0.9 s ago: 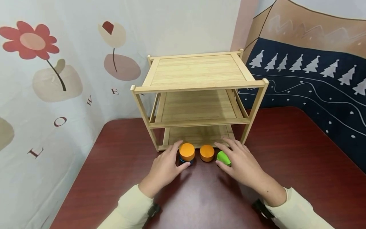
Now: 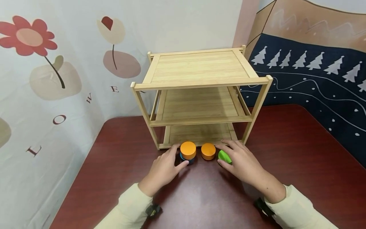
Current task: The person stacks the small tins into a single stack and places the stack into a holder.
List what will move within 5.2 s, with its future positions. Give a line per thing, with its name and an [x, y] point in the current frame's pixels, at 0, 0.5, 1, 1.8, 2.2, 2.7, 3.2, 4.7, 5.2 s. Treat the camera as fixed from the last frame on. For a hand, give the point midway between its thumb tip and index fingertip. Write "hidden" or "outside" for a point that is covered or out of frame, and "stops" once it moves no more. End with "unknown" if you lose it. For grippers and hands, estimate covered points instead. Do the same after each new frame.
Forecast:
right hand: [211, 153] [206, 152] [202, 152] stops

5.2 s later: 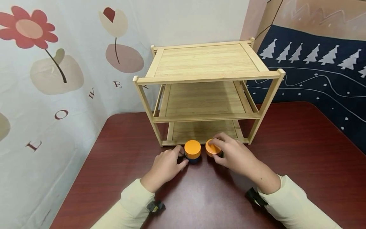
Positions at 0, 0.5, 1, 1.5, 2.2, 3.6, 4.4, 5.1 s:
orange tin: [213, 148] [214, 145] [213, 144] [210, 144] [206, 143] [193, 142] stops
right hand: [207, 150] [207, 148] [206, 146] [203, 146] [199, 146] [186, 145] [185, 145] [189, 144]

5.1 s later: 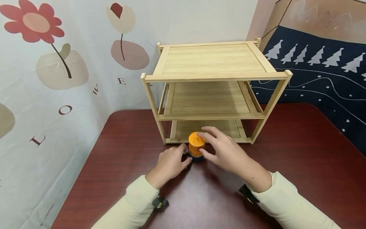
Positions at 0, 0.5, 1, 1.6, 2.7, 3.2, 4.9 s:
right hand: [194, 143] [206, 144] [216, 147] [220, 148] [223, 150] [223, 152] [225, 157]

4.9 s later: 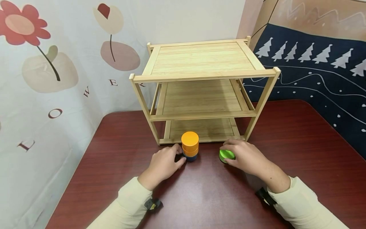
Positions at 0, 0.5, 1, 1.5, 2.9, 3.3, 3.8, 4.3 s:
green tin: [227, 155] [226, 154] [226, 154] [226, 153] [225, 152] [224, 151] [224, 148] [222, 145]
right hand: [218, 155] [218, 155] [218, 155] [218, 155] [217, 155] [216, 153] [215, 152] [213, 148]

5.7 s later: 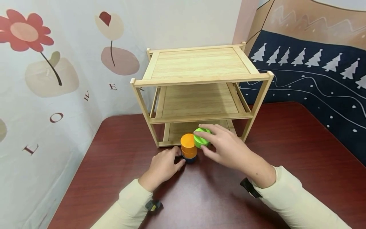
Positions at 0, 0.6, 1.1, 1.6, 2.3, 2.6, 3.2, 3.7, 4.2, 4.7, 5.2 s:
green tin: [202, 137] [196, 136] [193, 135] [190, 135] stops
right hand: [193, 139] [186, 139] [183, 138] [181, 137] [180, 137] [179, 138] [185, 139] [192, 135] [197, 132] [200, 133] [195, 142]

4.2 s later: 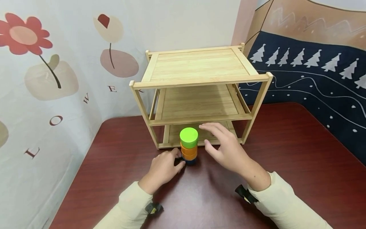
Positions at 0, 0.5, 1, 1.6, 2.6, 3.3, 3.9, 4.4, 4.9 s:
dark blue tin: [190, 162] [190, 162] [190, 162] [190, 162] [190, 162] [189, 161] [191, 162] [193, 161] [198, 156]
orange tin: [189, 156] [189, 156] [189, 156] [189, 156] [189, 156] [189, 157] [190, 157] [193, 156] [198, 151]
orange tin: [189, 151] [189, 151] [189, 151] [189, 151] [189, 151] [188, 150] [190, 151] [193, 150] [198, 144]
green tin: [189, 137] [189, 137] [189, 137] [189, 137] [189, 137] [189, 137] [190, 138] [193, 137] [200, 131]
right hand: [197, 134] [200, 135] [195, 144] [189, 153] [187, 156] [184, 157] [185, 157] [187, 157] [192, 151]

